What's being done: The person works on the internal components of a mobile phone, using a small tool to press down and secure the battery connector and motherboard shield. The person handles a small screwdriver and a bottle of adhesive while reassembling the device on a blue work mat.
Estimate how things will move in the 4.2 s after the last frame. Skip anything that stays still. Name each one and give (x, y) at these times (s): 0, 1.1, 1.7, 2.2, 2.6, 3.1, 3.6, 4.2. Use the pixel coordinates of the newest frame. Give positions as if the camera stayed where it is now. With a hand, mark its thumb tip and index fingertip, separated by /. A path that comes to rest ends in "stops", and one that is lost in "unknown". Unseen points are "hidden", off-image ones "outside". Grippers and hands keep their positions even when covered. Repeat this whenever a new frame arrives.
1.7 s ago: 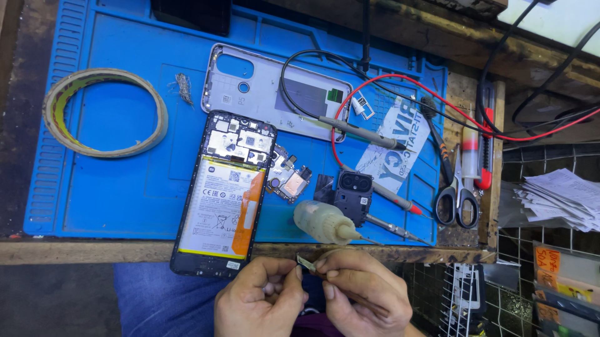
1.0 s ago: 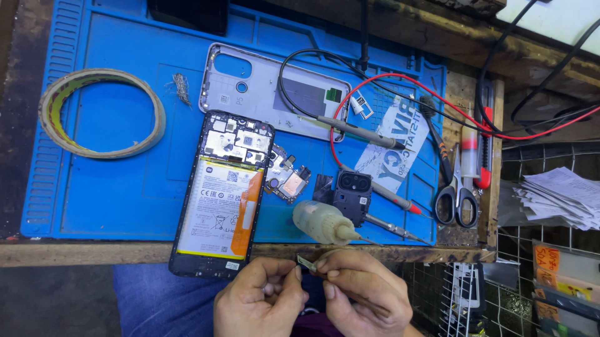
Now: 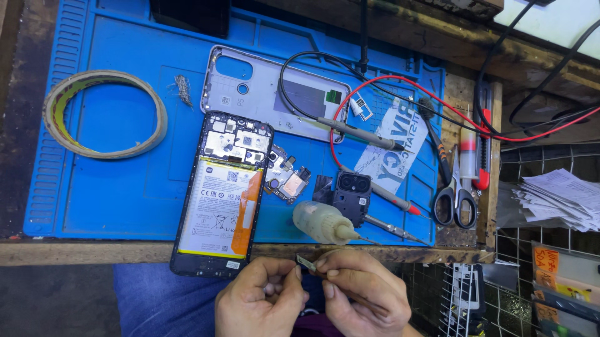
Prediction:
thin brown-handled blade tool: (322, 272) (323, 273) (322, 273) (321, 271) (322, 272) (402, 288) (344, 296) (337, 306)
small button flex cable: (298, 265) (300, 266) (298, 265) (298, 263) (298, 263) (304, 269) (309, 311) (310, 329)
left hand: (299, 270)/(292, 263) (301, 269)/(293, 265) (300, 268)/(292, 264) (299, 269)/(292, 263) (299, 269)/(291, 264) (302, 280)/(298, 274) (308, 316)/(301, 309) (304, 331)/(302, 331)
right hand: (327, 281)/(332, 274) (328, 280)/(334, 274) (326, 281)/(332, 274) (326, 280)/(331, 273) (328, 283)/(333, 276) (385, 290)/(373, 282) (319, 305)/(313, 298) (313, 319)/(313, 322)

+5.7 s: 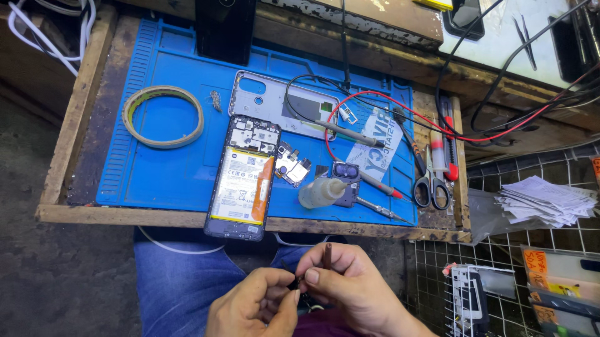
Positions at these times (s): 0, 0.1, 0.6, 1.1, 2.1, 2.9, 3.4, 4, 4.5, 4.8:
thin brown-handled blade tool: (326, 259) (326, 258) (325, 263) (323, 260) (295, 240) (288, 260) (284, 251) (282, 250) (366, 231) (344, 200)
small button flex cable: (296, 283) (296, 283) (297, 286) (291, 276) (245, 247) (247, 250) (247, 250) (249, 248) (241, 248) (236, 232)
left hand: (296, 291)/(289, 273) (294, 292)/(291, 276) (290, 292)/(292, 281) (288, 287)/(282, 261) (236, 260)/(227, 238) (239, 250)/(238, 247) (244, 252)/(241, 248) (250, 259)/(244, 239) (240, 252)/(227, 238) (233, 243)/(221, 232)
right hand: (310, 274)/(303, 273) (309, 276)/(304, 274) (305, 278)/(304, 278) (303, 273)/(301, 273) (273, 243)/(269, 244) (269, 269)/(268, 251) (259, 265)/(261, 259) (262, 259)/(260, 262) (330, 222)/(362, 182) (316, 199)/(333, 170)

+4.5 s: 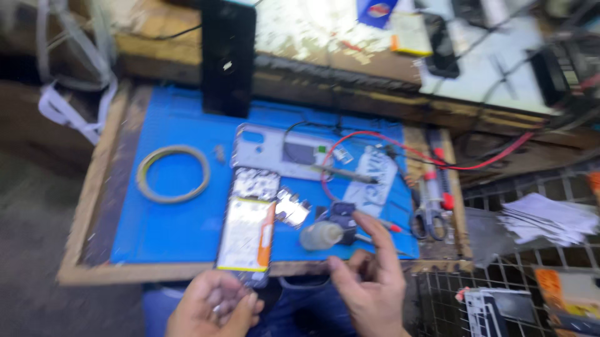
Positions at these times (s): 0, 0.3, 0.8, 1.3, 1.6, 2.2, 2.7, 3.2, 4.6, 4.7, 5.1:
translucent needle-tip bottle: (321, 236) (322, 223) (406, 24) (386, 25) stops
thin brown-handled blade tool: (366, 269) (343, 241) (425, 37) (414, 46) hidden hidden hidden (292, 180) (272, 189) stops
small button flex cable: (249, 291) (244, 276) (235, 250) (225, 219) (230, 218) (227, 196) (227, 205) (229, 208) (228, 203) stops
left hand: (249, 296)/(235, 282) (241, 284)/(229, 274) (229, 270)/(217, 255) (226, 234)/(222, 222) (230, 232)/(227, 217) (225, 213)/(227, 205) (225, 212)/(221, 208) (227, 215)/(221, 212) (226, 207)/(220, 207) stops
right hand: (331, 262)/(357, 222) (316, 241)/(330, 213) (390, 40)/(410, 21) (390, 42)/(411, 26) (286, 165)/(276, 160) (230, 183)/(227, 186) (236, 150)/(231, 156) (280, 191)/(268, 179) (260, 193)/(256, 180) stops

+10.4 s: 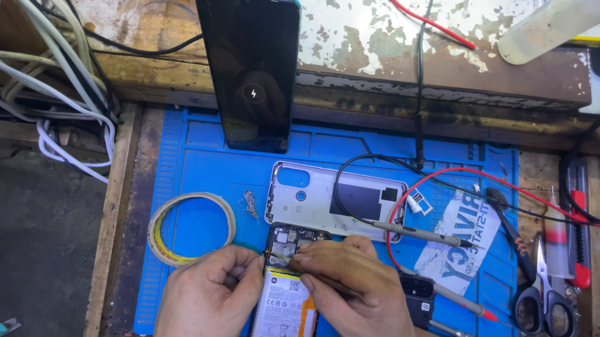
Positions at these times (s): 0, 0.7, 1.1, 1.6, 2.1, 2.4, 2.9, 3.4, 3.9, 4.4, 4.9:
left hand: (262, 265)/(257, 263) (258, 268)/(256, 264) (260, 268)/(257, 261) (265, 265)/(259, 258) (265, 266)/(260, 260) (260, 271)/(258, 262) (270, 281)/(260, 260) (275, 277)/(261, 255) stops

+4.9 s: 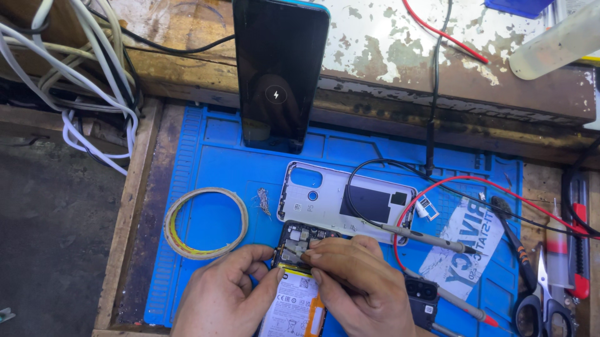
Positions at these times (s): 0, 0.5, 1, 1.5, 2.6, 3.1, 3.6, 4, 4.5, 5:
opened phone with exposed battery: (297, 297) (298, 297) (299, 297) (300, 300) (296, 302) (272, 313) (280, 326) (279, 329) (283, 333) (285, 335)
thin brown-handled blade tool: (331, 276) (331, 276) (331, 276) (331, 278) hidden outside stops
phone motherboard with metal shields: hidden hidden hidden hidden (356, 271) (341, 267) (341, 273) (274, 277) (275, 297) (278, 297)
left hand: (285, 273)/(271, 253) (283, 273)/(272, 253) (285, 273)/(276, 256) (286, 273)/(279, 254) (274, 287)/(274, 268) (246, 305)/(239, 272) (255, 316)/(255, 283) (257, 319)/(259, 282) (262, 320)/(263, 287) (262, 321)/(262, 285)
right hand: (318, 275)/(313, 260) (318, 275)/(313, 260) (318, 275)/(314, 260) (318, 275)/(314, 261) outside/(473, 279) (359, 326)/(371, 286) (357, 332)/(358, 305) (296, 330)/(282, 316) outside outside/(276, 334)

